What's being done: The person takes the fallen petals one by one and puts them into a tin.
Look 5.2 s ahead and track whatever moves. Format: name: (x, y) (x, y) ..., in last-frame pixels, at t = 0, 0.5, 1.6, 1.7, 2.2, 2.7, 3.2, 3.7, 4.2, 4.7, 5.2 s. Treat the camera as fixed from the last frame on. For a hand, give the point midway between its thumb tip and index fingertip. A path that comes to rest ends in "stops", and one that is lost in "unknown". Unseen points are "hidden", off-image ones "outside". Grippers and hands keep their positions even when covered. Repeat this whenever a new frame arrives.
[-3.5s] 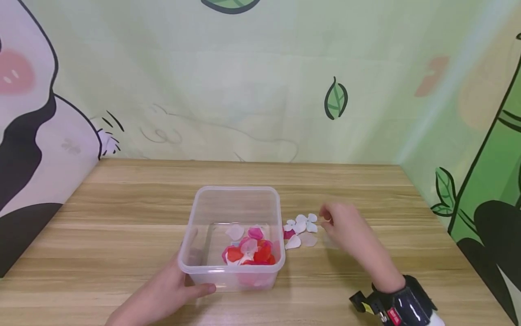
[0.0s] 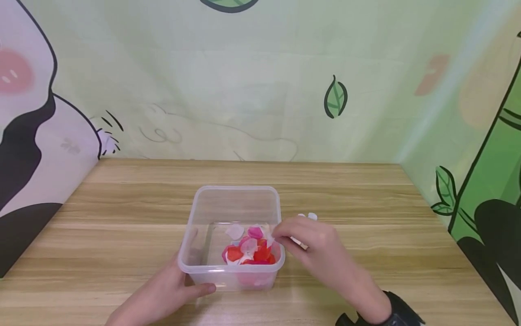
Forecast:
translucent pale pink petal: (270, 239) (265, 241) (264, 248) (264, 248) (264, 248) (264, 248) (264, 248) (264, 248) (264, 248) hidden hidden
pale pink petal: hidden hidden (307, 238) (307, 238) (307, 240) (308, 237) (303, 226) (286, 219) (263, 238) (263, 248) (263, 247)
right hand: (270, 234) (270, 231) (302, 228) (302, 229) (302, 235) (302, 231) (298, 221) (285, 215) (265, 235) (261, 237) (284, 216)

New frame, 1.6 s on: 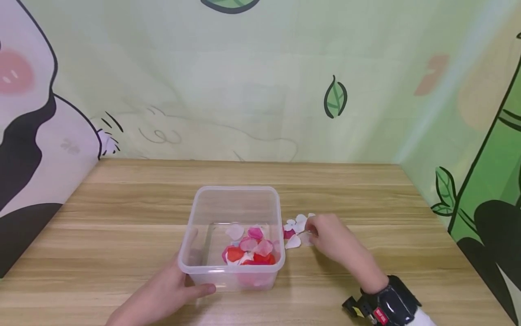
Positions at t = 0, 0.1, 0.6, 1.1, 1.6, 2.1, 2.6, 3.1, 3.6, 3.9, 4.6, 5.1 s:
pale pink petal: (307, 238) (307, 239) (307, 240) (308, 238) (303, 226) (286, 220) (263, 239) (263, 248) stops
right hand: (302, 228) (302, 229) (302, 236) (302, 231) (298, 221) (285, 215) (265, 235) (261, 237) (284, 216) (287, 220) (288, 238) (287, 242)

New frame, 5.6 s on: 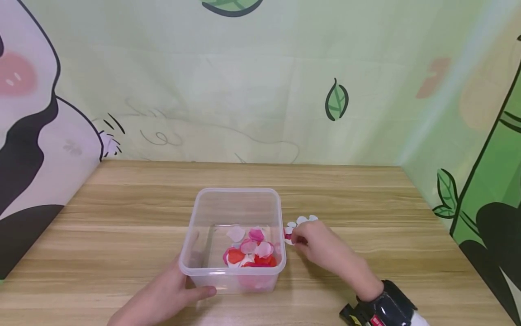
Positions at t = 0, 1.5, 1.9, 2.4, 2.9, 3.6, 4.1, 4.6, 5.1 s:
white petal: (290, 242) (278, 221) (264, 236) (264, 256) stops
right hand: (290, 239) (279, 225) (269, 235) (286, 217) (305, 209) (306, 230) (309, 234) (309, 233) (310, 223)

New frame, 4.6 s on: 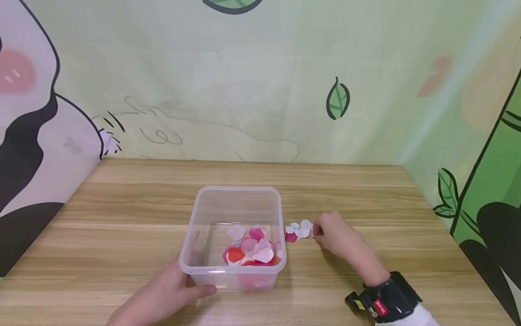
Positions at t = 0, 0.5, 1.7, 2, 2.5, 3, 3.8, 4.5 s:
large white petal cluster: (309, 227) (309, 224) (297, 204) (288, 205) (268, 228) (255, 258) stops
right hand: (309, 232) (310, 222) (303, 204) (296, 207) (277, 224) (285, 214) (299, 223) (306, 229)

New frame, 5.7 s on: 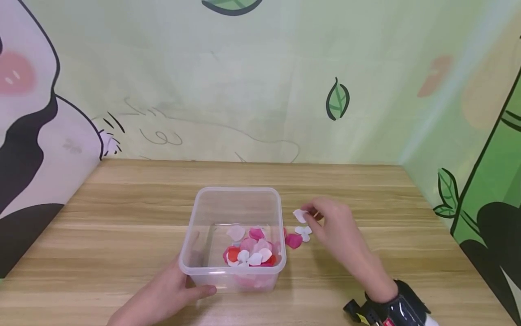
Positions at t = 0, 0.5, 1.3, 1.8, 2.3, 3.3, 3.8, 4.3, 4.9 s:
pinkish white petal: (300, 216) (284, 225) (262, 250) stops
small white petal cluster: (304, 233) (304, 233) (304, 233) (304, 233) (304, 234) (305, 236) (304, 224) (290, 211) (268, 228)
right hand: (297, 209) (281, 218) (275, 223) (295, 215) (300, 235) (304, 234) (302, 222) (290, 212) (274, 227)

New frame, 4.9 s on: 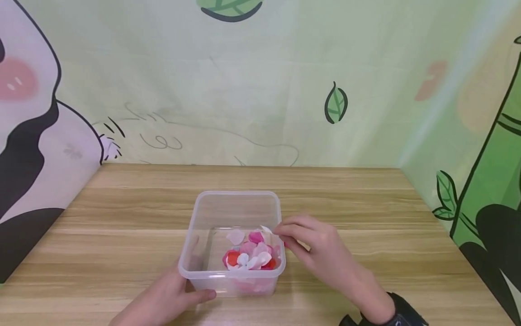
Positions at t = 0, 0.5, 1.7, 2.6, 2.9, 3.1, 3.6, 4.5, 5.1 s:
small white petal cluster: (268, 231) (264, 259) stops
magenta petal: (290, 242) (290, 242) (290, 242) (303, 252) (303, 255) (303, 255) (301, 234) (283, 224) (269, 235)
right hand: (274, 230) (274, 228) (288, 242) (297, 247) (298, 247) (300, 247) (296, 233) (280, 223) (268, 235)

